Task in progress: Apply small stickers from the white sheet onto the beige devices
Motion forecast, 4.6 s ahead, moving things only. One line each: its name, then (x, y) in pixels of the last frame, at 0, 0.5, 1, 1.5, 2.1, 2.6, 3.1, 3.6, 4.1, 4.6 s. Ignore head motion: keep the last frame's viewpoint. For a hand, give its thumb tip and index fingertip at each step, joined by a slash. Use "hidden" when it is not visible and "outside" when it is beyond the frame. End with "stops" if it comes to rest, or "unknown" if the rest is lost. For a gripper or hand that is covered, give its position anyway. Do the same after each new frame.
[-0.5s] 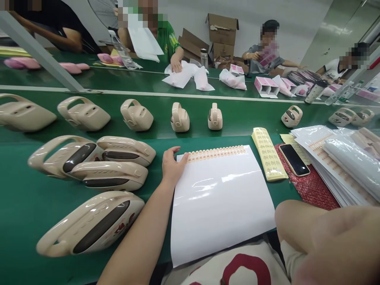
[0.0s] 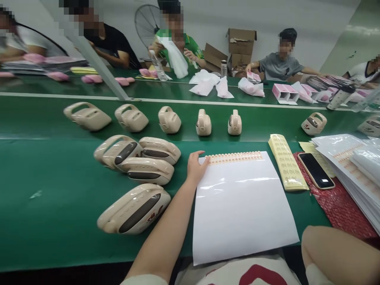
beige handled device: (235, 123) (235, 123) (238, 123) (223, 169) (229, 178) (229, 176) (230, 176) (232, 177) (232, 176) (221, 171)
left hand: (208, 157)/(206, 153) (227, 179)/(236, 176) (232, 179)/(239, 178) (209, 173)/(221, 160) (217, 165)/(225, 165) (224, 168)/(224, 165) (222, 166)/(221, 163) (226, 168)/(221, 163) (227, 169)/(222, 163) (207, 162)/(215, 157)

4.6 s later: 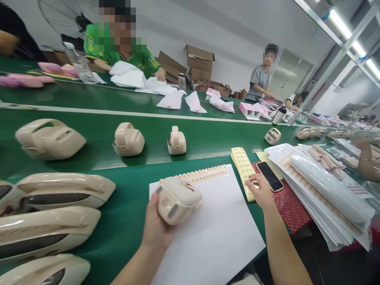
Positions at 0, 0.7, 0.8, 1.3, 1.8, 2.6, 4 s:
beige handled device: (178, 199) (167, 193) (167, 193) (165, 192) (160, 192) (163, 193) (193, 201)
left hand: (158, 190)/(170, 182) (147, 192)/(160, 178) (145, 193)/(161, 177) (143, 194)/(163, 175) (140, 193)/(158, 175) (142, 195)/(162, 176) (194, 213)/(190, 187)
right hand: (245, 181)/(246, 184) (227, 168)/(222, 166) (226, 169)/(223, 170) (199, 173)/(203, 178) (178, 183)/(180, 190) (205, 167)/(202, 163) (194, 193)/(196, 193)

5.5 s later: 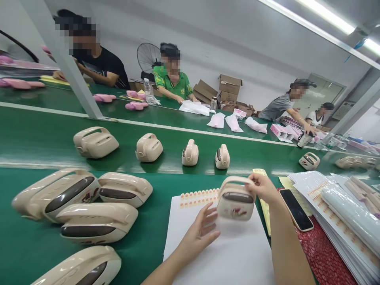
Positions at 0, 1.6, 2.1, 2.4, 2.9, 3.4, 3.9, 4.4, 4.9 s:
beige handled device: (236, 201) (266, 160) stops
beige handled device: (222, 158) (201, 223) (193, 211) (196, 213) (202, 217) (209, 221) (210, 221) (198, 215) (193, 210)
right hand: (244, 185)/(248, 185) (217, 224)/(218, 227) (273, 223)/(273, 226) (273, 220)/(274, 224) (272, 218)/(273, 221) (229, 217)/(231, 220) (215, 217)/(217, 219) (258, 208)/(258, 211) (273, 206)/(272, 206)

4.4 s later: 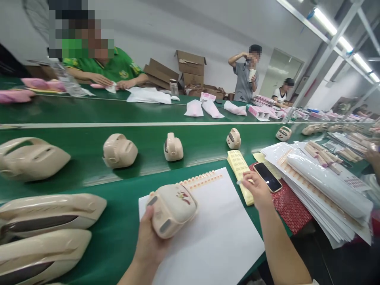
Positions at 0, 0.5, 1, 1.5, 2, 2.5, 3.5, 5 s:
beige handled device: (172, 209) (167, 207) (161, 204) (157, 205) (157, 204) (156, 205) (158, 204) (187, 208)
right hand: (233, 185)/(234, 188) (250, 180)/(250, 180) (217, 173)/(215, 175) (168, 200)/(174, 203) (169, 199)/(172, 204) (170, 198)/(172, 203) (198, 179)/(198, 174) (186, 198)/(192, 202)

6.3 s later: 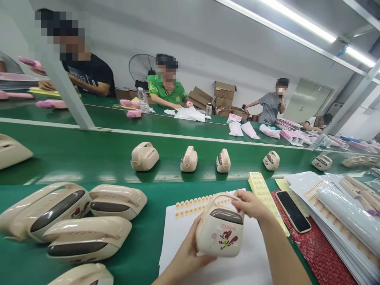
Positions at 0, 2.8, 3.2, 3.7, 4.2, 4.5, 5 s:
beige handled device: (220, 228) (254, 162) stops
beige handled device: (223, 162) (194, 226) (197, 227) (199, 227) (200, 227) (201, 226) (207, 227)
left hand: (211, 255)/(208, 212) (198, 225)/(194, 210) (192, 223)/(196, 211) (192, 220)/(196, 210) (195, 220)/(196, 210) (195, 218)/(196, 210) (201, 220)/(199, 208)
right hand: (230, 203)/(236, 204) (277, 213)/(278, 217) (276, 209)/(276, 212) (276, 211)/(277, 215) (277, 211)/(278, 215) (275, 210)/(276, 215) (216, 222)/(221, 223)

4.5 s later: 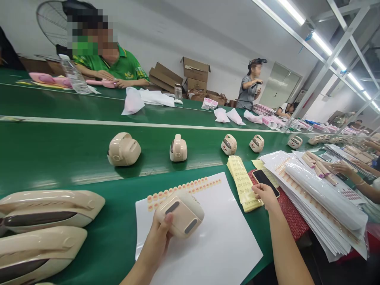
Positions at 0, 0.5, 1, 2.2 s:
left hand: (171, 207)/(173, 199) (178, 208)/(177, 197) (180, 207)/(177, 198) unknown
right hand: (252, 187)/(253, 190) (194, 206)/(201, 206) (192, 208)/(196, 207) (250, 208)/(243, 197)

